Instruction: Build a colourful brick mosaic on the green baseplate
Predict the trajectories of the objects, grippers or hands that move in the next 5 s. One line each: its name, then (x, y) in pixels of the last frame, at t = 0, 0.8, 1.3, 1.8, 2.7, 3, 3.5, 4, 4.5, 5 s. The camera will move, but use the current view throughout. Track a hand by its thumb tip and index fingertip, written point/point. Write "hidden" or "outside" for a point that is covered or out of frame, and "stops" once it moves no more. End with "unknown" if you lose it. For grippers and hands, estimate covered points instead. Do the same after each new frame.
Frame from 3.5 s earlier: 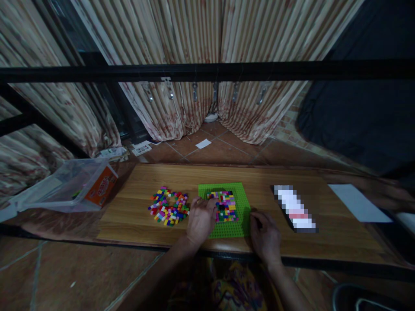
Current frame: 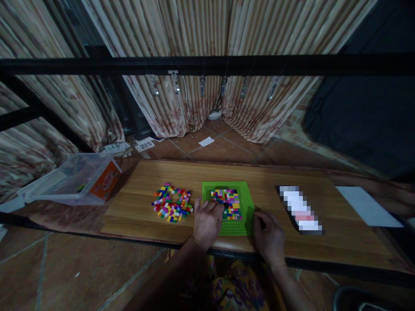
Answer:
left hand: (222, 210)/(225, 212) (215, 221)/(220, 210) (157, 216)/(160, 206) (155, 210)/(158, 201) stops
right hand: (257, 217)/(254, 215) (257, 218)/(256, 215) (195, 223)/(191, 217) (189, 218)/(184, 217) (233, 207)/(230, 204) (232, 206)/(228, 203) (236, 203)/(237, 199) (233, 201)/(239, 195) (232, 201)/(238, 194) (192, 223)/(188, 221)

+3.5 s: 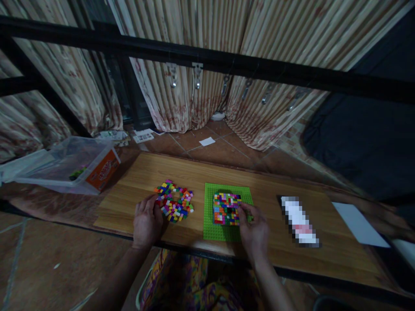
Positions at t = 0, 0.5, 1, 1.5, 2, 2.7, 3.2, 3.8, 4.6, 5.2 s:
right hand: (241, 209)/(240, 205) (236, 206)/(242, 201) (235, 206)/(241, 199) (194, 225)/(190, 222) (187, 220)/(181, 213) (237, 215)/(234, 211) (233, 214)/(233, 210) (237, 213)/(235, 207) (236, 209)/(236, 202) (201, 223)/(196, 218)

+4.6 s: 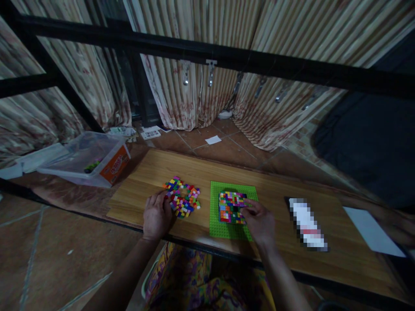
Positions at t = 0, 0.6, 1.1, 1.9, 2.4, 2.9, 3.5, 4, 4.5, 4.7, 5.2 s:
small lime green brick: hidden hidden hidden (192, 206) (205, 232) (242, 221) (236, 208) hidden hidden hidden hidden
left hand: (168, 201)/(169, 194) (166, 201)/(168, 193) (167, 201)/(169, 194) (187, 207)/(189, 200) (205, 231)/(204, 235) (200, 207)/(200, 211) (209, 211)/(214, 207) (228, 223)/(233, 211) stops
right hand: (243, 208)/(243, 201) (208, 220)/(203, 215) (199, 208)/(193, 200) (195, 209)/(192, 207) (204, 235)/(201, 233) (244, 225)/(240, 220) (240, 214)/(238, 210) (244, 211)/(248, 203) (239, 209)/(246, 200) stops

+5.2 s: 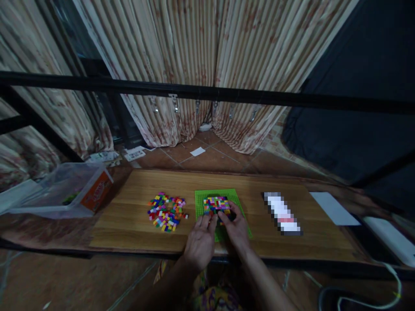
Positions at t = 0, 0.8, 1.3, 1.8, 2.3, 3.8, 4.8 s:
left hand: (211, 230)/(218, 216) (135, 213)/(134, 205) (138, 212)/(140, 206) (138, 212)/(140, 206) (138, 211)/(140, 207) stops
right hand: (220, 212)/(228, 201) (203, 247)/(198, 242) (174, 235)/(173, 227) (178, 227)/(176, 221) (181, 225)/(178, 220) (230, 216)/(229, 213) (228, 210)/(224, 211)

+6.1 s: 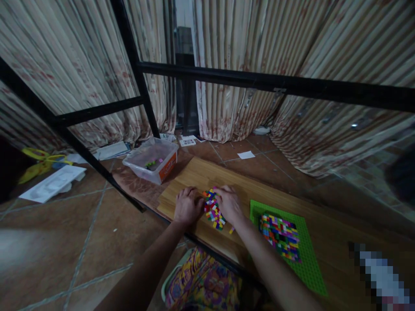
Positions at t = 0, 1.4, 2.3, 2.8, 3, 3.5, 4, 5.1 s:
small violet brick: hidden (235, 239) (273, 229) hidden hidden hidden hidden hidden
left hand: (202, 200)/(200, 191) (237, 235)/(233, 243) (232, 217)/(234, 210) (268, 233)/(270, 225) (269, 232)/(269, 230) (268, 228)/(265, 234) (263, 228)/(264, 225) (233, 230)/(232, 230)
right hand: (218, 196)/(211, 193) (234, 238)/(233, 237) (278, 234)/(273, 229) (291, 238)/(289, 229) (298, 238)/(297, 230) (279, 228)/(294, 223) (291, 233)/(300, 226) (319, 267)/(319, 258)

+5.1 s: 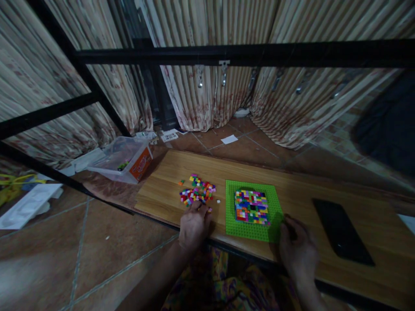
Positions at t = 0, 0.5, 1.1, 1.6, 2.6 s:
left hand: (209, 212)/(209, 212) (236, 213)/(238, 214) (240, 219)/(242, 223) (241, 200)/(242, 208) (241, 200)/(251, 196)
right hand: (284, 226)/(285, 219) (280, 227)/(278, 219) (256, 226)/(251, 222) (281, 233)/(277, 228) (282, 233)/(278, 229)

